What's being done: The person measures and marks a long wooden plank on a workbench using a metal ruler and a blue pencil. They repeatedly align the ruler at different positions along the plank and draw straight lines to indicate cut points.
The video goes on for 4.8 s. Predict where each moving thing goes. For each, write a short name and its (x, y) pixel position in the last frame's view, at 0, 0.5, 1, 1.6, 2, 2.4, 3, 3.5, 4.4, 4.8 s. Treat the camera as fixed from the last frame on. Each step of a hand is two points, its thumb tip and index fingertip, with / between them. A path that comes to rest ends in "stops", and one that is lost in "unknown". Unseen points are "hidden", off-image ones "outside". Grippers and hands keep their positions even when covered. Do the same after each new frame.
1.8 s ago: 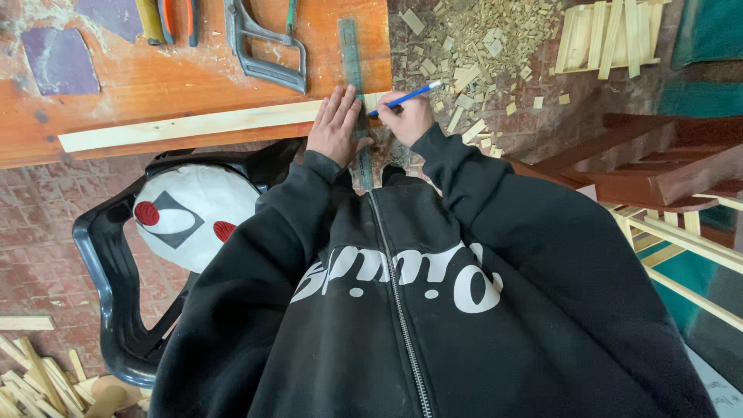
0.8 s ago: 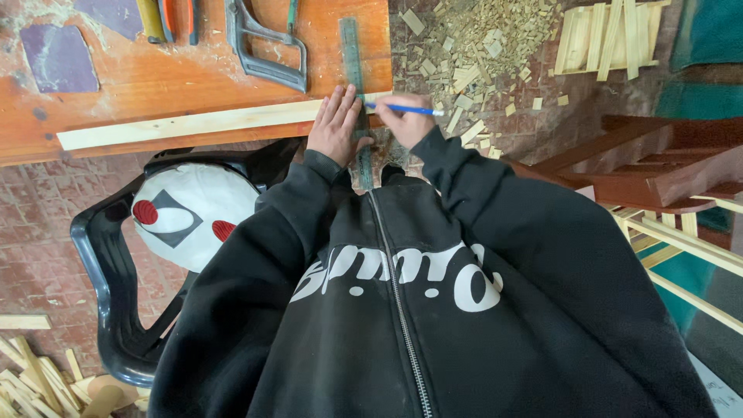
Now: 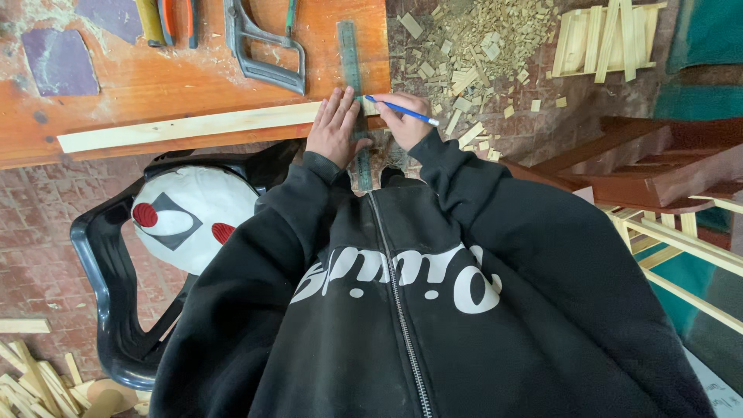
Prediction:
green ruler: (354, 103) (355, 102) (359, 107) (372, 109) (401, 119) (419, 112) (423, 101) stops
blue pencil: (402, 110) (401, 113) (413, 132) (409, 135) (432, 127) (407, 123) (403, 116) stops
left hand: (371, 144)/(358, 101) (372, 143)/(359, 99) (378, 137)/(360, 100) (377, 138)/(374, 112) (365, 144)/(361, 118) (378, 142)/(369, 116) stops
right hand: (379, 101)/(372, 96) (373, 126)/(373, 129) (389, 118)/(388, 120) (397, 134)/(394, 115) (425, 128)/(417, 110) (399, 121)/(390, 107) (395, 115)/(386, 100) stops

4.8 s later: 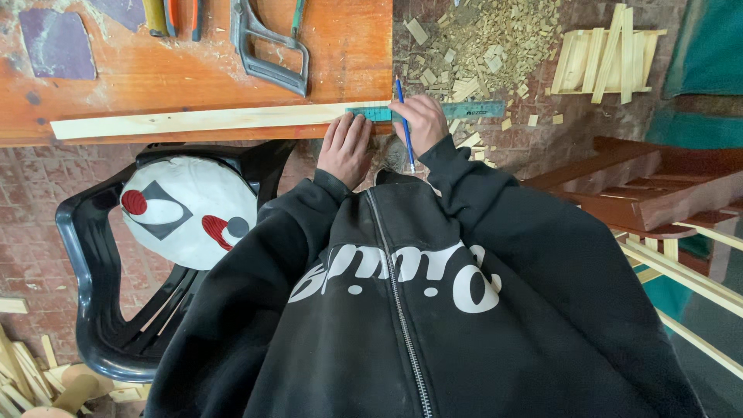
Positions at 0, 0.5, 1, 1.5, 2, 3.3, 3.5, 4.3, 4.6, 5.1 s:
blue pencil: (405, 123) (405, 123) (406, 125) (406, 125) (412, 122) (411, 123) (416, 107) (397, 101) stops
right hand: (399, 123)/(389, 107) (398, 123)/(389, 107) (398, 122)/(388, 106) (397, 121)/(388, 106) (399, 123)/(396, 103) (397, 121)/(395, 101) (409, 95)/(419, 69) (375, 100)/(375, 97) stops

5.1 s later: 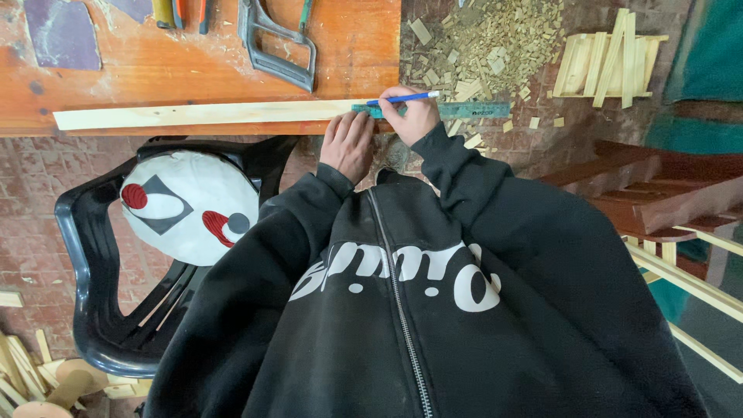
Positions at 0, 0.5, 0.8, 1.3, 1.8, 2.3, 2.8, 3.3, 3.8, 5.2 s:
green ruler: (432, 110) (431, 111) (431, 110) (432, 109) (431, 109) (428, 118) (364, 108) (364, 109) (352, 101) (357, 103)
blue pencil: (402, 100) (401, 99) (401, 101) (388, 91) (416, 94) (453, 126) (397, 140) (445, 116) (424, 119) (405, 108)
left hand: (369, 142)/(373, 119) (371, 142)/(372, 120) (370, 141)/(373, 119) (371, 142)/(372, 119) (372, 139)/(372, 115) (375, 137)/(376, 114) (381, 144)/(376, 109) (363, 141)/(367, 110) (366, 136)/(355, 104) (366, 141)/(361, 102)
right hand: (380, 100)/(381, 99) (380, 101)/(380, 100) (378, 100)/(380, 98) (368, 92)/(377, 100) (387, 82)/(397, 98) (435, 122)/(439, 112) (385, 125)/(376, 119) (420, 102)/(418, 94) (397, 107)/(398, 107) (380, 103)/(376, 97)

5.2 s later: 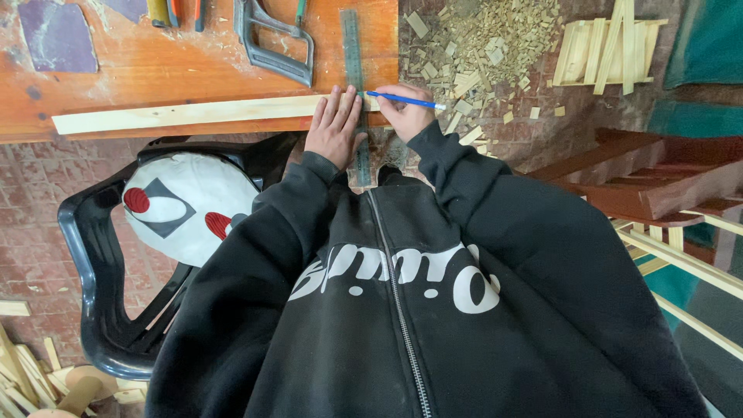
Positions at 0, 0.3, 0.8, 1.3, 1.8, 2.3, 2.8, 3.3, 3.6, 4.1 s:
blue pencil: (405, 100) (404, 100) (405, 101) (403, 105) (406, 106) (402, 95) (422, 97) (441, 107) (432, 113) (424, 112)
right hand: (379, 97)/(376, 90) (378, 96)/(374, 91) (379, 97)/(375, 92) (378, 100)/(372, 95) (379, 109)/(377, 109) (376, 101)/(374, 97) (392, 90)/(387, 84) (412, 103)/(411, 102) (406, 105)/(405, 102) (397, 105)/(394, 103)

